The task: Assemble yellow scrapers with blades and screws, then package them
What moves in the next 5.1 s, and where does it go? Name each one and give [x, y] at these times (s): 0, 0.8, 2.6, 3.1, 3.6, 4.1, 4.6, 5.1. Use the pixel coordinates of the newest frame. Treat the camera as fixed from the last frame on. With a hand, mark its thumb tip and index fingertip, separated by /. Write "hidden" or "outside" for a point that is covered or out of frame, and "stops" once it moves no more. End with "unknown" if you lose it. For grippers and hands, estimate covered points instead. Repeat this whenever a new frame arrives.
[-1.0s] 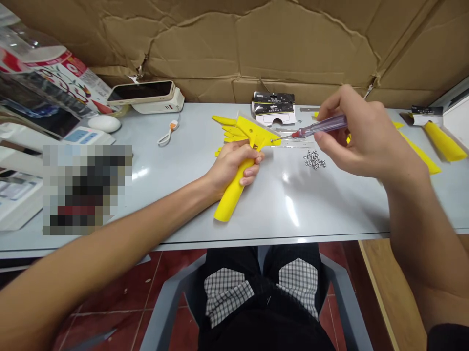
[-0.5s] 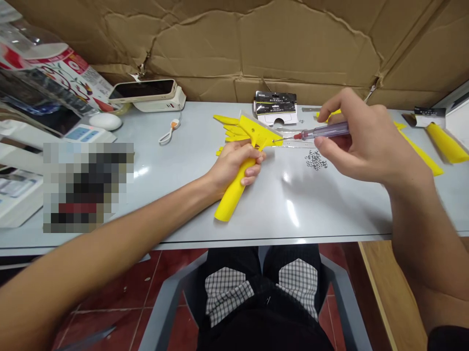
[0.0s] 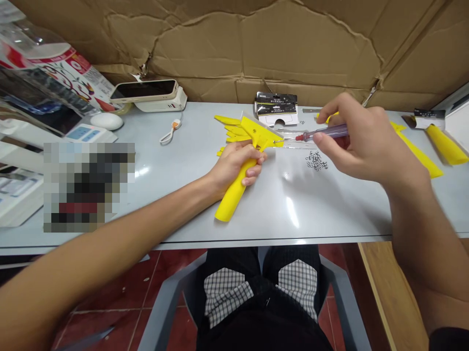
yellow scraper with blade: [246, 167] [246, 167] [251, 167] [253, 168] [263, 168] [265, 170] [266, 169] [260, 168]
clear purple-handled screwdriver: [317, 135] [316, 131] [340, 111] [328, 138] [327, 147] [327, 149] stops
left hand: [266, 158]/[259, 151] [266, 157]/[257, 151] [265, 152]/[263, 149] [267, 152]/[263, 148] [274, 150]/[274, 147] [279, 152]/[276, 154] [276, 146]/[279, 155] [277, 147]/[275, 159]
right hand: [316, 138]/[318, 135] [320, 139]/[315, 132] [342, 119]/[332, 116] [333, 143]/[329, 143] [324, 146]/[328, 146] [319, 146]/[326, 142] [286, 172]/[296, 180] [267, 177]/[287, 187]

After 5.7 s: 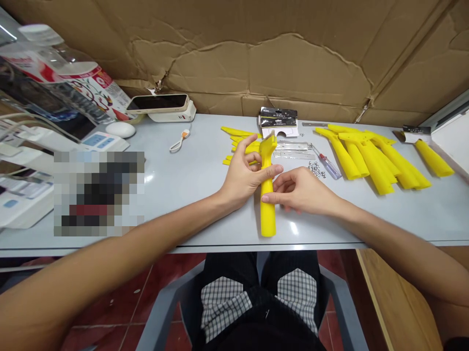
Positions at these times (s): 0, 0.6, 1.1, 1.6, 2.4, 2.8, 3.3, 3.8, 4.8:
yellow scraper with blade: [267, 178] [271, 175] [270, 179] [271, 180] [272, 182] [274, 187] stops
small metal nut: hidden hidden hidden hidden [318, 163] [293, 161] [289, 162] stops
left hand: [286, 171]/[259, 138] [269, 145]/[267, 151] [274, 150]/[269, 156] [272, 150]/[270, 156] [277, 153]/[270, 161] [283, 158]/[274, 165] stops
right hand: [257, 203]/[272, 202] [270, 200]/[278, 202] [329, 151]/[320, 154] [324, 167]/[321, 171] [321, 165]/[324, 168] [294, 163]/[296, 165] [290, 163]/[289, 166] [291, 162]/[287, 165] [300, 158]/[290, 153]

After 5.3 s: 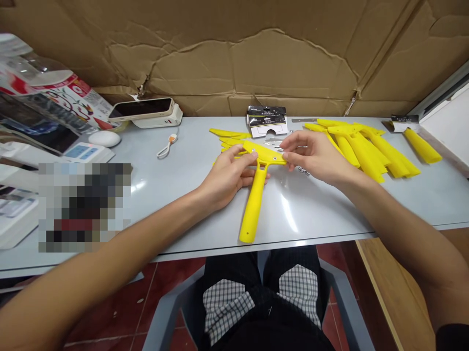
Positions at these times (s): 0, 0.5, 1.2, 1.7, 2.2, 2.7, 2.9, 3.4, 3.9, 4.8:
yellow scraper with blade: [258, 184] [250, 177] [248, 171] [249, 172] [253, 178] [257, 179] [257, 180] [257, 182] [257, 184] [256, 186]
small metal screw: hidden hidden hidden hidden hidden hidden [297, 161] [288, 152] [276, 159] [276, 160]
left hand: [262, 155]/[259, 150] [271, 179]/[265, 146] [263, 172]/[272, 155] [264, 173]/[275, 158] [268, 160]/[265, 151] [272, 165]/[268, 158] [272, 165]/[267, 158] [270, 166]/[265, 158] [274, 169]/[268, 162] [274, 171]/[268, 165]
right hand: [280, 157]/[282, 151] [276, 155]/[283, 150] [273, 155]/[284, 148] [273, 154]/[284, 149] [296, 149]/[298, 150] [304, 163]/[300, 167] [305, 163]/[301, 168] [291, 150]/[294, 154] [279, 157]/[282, 161] [269, 159]/[284, 156]

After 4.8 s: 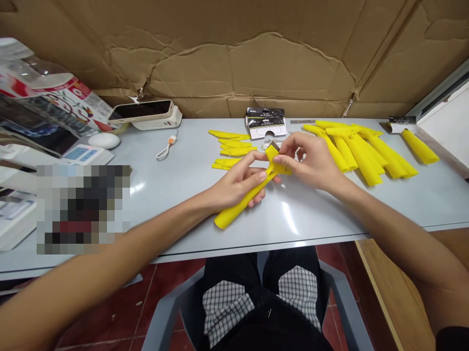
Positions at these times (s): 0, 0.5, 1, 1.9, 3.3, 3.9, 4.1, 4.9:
yellow scraper with blade: [254, 187] [248, 173] stops
clear purple-handled screwdriver: [318, 162] [318, 162] [314, 158] [293, 145] [292, 135] [290, 127] [291, 127] [288, 138]
left hand: [272, 172]/[266, 166] [260, 159]/[254, 149] [259, 158]/[255, 150] [260, 159]/[256, 151] [261, 160]/[254, 152] [259, 160]/[253, 152] [260, 160]/[254, 152] [259, 158]/[251, 150]
right hand: [267, 160]/[282, 157] [305, 147]/[311, 145] [311, 162]/[311, 155] [293, 153]/[286, 152] [294, 142]/[291, 143] [299, 141]/[293, 143] [298, 139]/[292, 143] [296, 155]/[294, 148]

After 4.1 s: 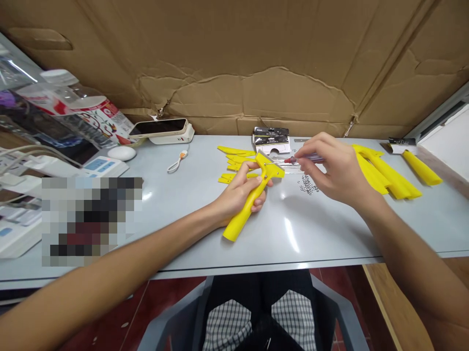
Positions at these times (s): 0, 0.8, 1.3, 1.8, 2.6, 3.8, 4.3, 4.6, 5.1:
right hand: [302, 159]/[296, 163] [299, 174]/[298, 167] [298, 168]/[304, 160] [298, 163]/[303, 162] [301, 168]/[301, 164] [300, 163]/[303, 165] [299, 166]/[302, 166] [301, 170]/[299, 166] [298, 167]/[301, 168]

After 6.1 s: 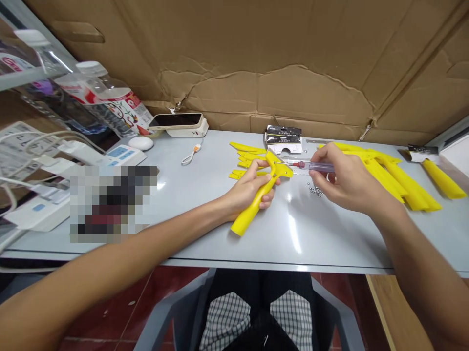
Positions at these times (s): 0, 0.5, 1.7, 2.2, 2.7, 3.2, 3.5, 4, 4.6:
right hand: [312, 174]/[313, 167] [310, 168]/[314, 168] [313, 169]/[313, 164] [314, 172]/[317, 166] [311, 168]/[315, 164] stops

